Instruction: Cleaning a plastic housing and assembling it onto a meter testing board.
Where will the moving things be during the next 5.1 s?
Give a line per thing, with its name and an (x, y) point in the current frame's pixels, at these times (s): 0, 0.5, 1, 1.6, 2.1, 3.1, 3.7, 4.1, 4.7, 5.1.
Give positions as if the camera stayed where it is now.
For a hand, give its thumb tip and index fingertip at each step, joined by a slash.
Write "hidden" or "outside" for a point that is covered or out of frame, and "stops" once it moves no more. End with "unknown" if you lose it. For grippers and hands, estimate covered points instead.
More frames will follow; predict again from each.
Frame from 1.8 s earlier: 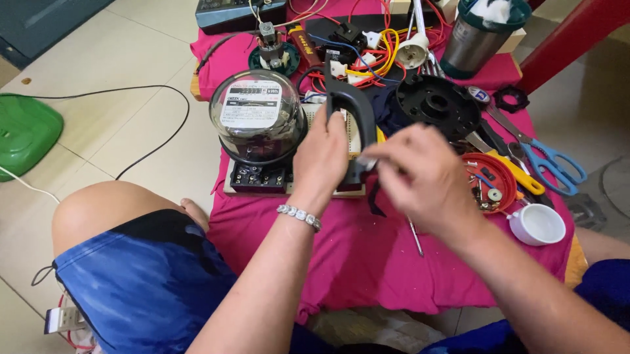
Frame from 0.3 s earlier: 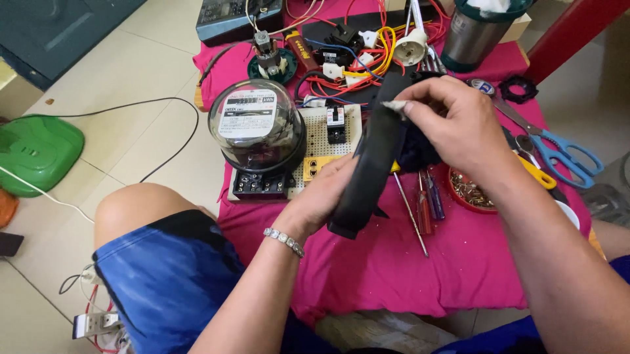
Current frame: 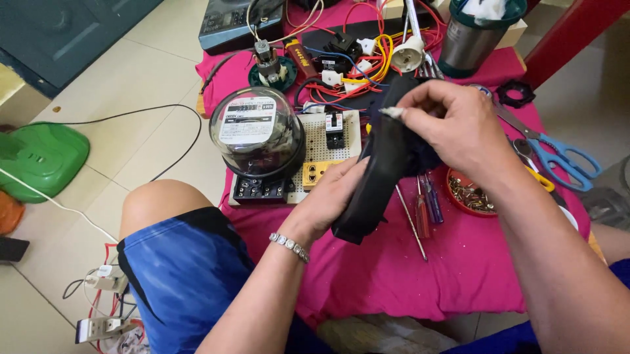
black plastic housing with handle: (380, 157) (377, 155) (358, 166) (352, 165) (352, 150) (358, 145) (376, 158) (344, 157) (359, 157) (353, 144)
small white cotton wad: (392, 112) (405, 106) (356, 120) (343, 143) (347, 187) (379, 130) (408, 98) (354, 175) (388, 185) (409, 190)
left hand: (366, 158)/(380, 167) (370, 158)/(393, 166) (380, 148)/(396, 163) (375, 138)/(387, 157) (355, 139)/(382, 128) (359, 140)/(397, 164) (384, 147)/(417, 155) (355, 146)/(364, 167) (341, 136)/(377, 159) (330, 126)/(332, 122)
right hand: (408, 119)/(404, 110) (417, 112)/(413, 109) (364, 130)/(360, 118) (362, 144)/(352, 140) (369, 190)/(356, 184) (394, 132)/(391, 127) (420, 102)/(418, 95) (361, 176)/(357, 169) (368, 201)/(362, 198) (416, 179)/(400, 167)

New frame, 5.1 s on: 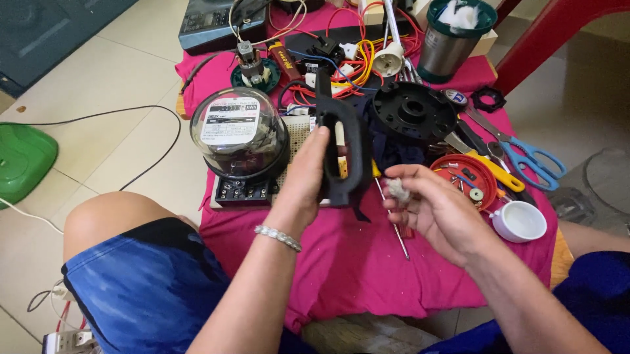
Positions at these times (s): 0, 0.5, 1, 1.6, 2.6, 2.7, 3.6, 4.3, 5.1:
black plastic housing with handle: (344, 146) (374, 140) (378, 134) (349, 117) (355, 115) (363, 118) (370, 136) (401, 93) (414, 89)
small white cotton wad: (397, 191) hidden hidden (387, 169) (360, 156) (366, 132) (434, 158) hidden hidden
left hand: (321, 128)/(323, 124) (367, 138)/(341, 126) (385, 152)/(372, 136) (373, 142)/(351, 129) (347, 137)/(358, 127) (360, 144)/(370, 143) (357, 140)/(364, 141) (421, 102)/(397, 101) (325, 140)/(323, 131)
right hand: (404, 180)/(389, 169) (394, 176)/(391, 183) (396, 174)/(390, 179) (394, 176)/(391, 163) (369, 163)/(366, 155) (377, 138)/(375, 131) (445, 155)/(436, 149) (434, 101)/(435, 117) (358, 113)/(361, 114)

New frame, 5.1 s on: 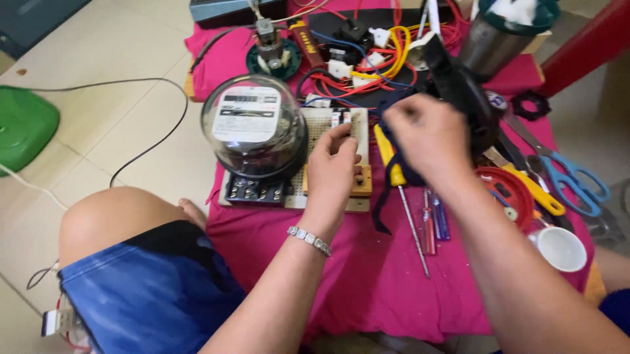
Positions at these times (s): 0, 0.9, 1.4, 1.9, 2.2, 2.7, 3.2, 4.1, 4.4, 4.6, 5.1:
small white cotton wad: hidden hidden hidden hidden hidden hidden hidden (371, 141) (338, 158) (364, 140) (361, 141)
small black switch block: (339, 54) (339, 54) (346, 52) (351, 49) (352, 53) (350, 72) (347, 151) (354, 166) (346, 165) (352, 168) (348, 164)
left hand: (353, 142)/(350, 130) (339, 143)/(342, 127) (343, 132)/(346, 116) (336, 129)/(342, 116) (340, 132)/(346, 118) (309, 104)/(321, 114) (323, 121)/(337, 133) (339, 140)/(360, 159) (328, 139)/(350, 155) (335, 141)/(357, 157) (325, 141)/(353, 155)
right hand: (392, 114)/(394, 114) (368, 85)/(366, 83) (360, 57)/(369, 47) (362, 60)/(371, 53) (358, 62)/(368, 63) (371, 71)/(379, 88) (380, 177)/(382, 151) (374, 151)/(373, 140) (345, 166)/(343, 155) (370, 144)/(369, 136) (367, 146)/(366, 139)

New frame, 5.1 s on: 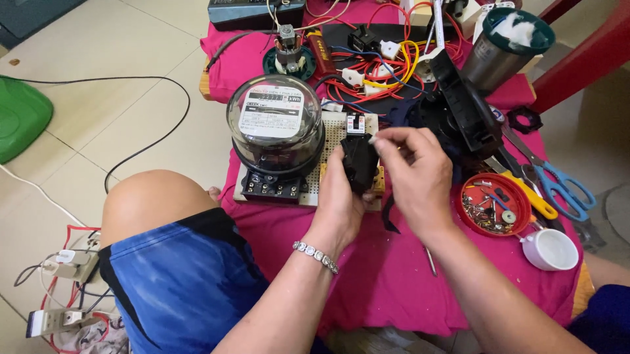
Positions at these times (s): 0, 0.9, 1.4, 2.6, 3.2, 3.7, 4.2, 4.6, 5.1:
small white cotton wad: (373, 141) (385, 130) (378, 135) (383, 143) (360, 156) (355, 162) (361, 160) (371, 151) (371, 159)
small black switch block: (359, 163) (370, 164) (377, 164) (367, 156) (351, 155) (350, 156) (353, 158) (373, 175) (377, 179)
left hand: (335, 140)/(361, 155) (350, 143)/(367, 161) (358, 136)/(373, 136) (349, 136)/(359, 127) (330, 138)/(346, 140) (330, 137)/(349, 144) (336, 136)/(351, 149) (366, 149)/(376, 165) (374, 153)/(378, 169)
right hand: (379, 146)/(379, 139) (392, 133)/(392, 128) (386, 136)/(383, 127) (392, 148)/(388, 139) (365, 163)/(361, 154) (361, 165)/(357, 156) (367, 165)/(364, 158) (375, 149)/(365, 141) (372, 158)/(366, 152)

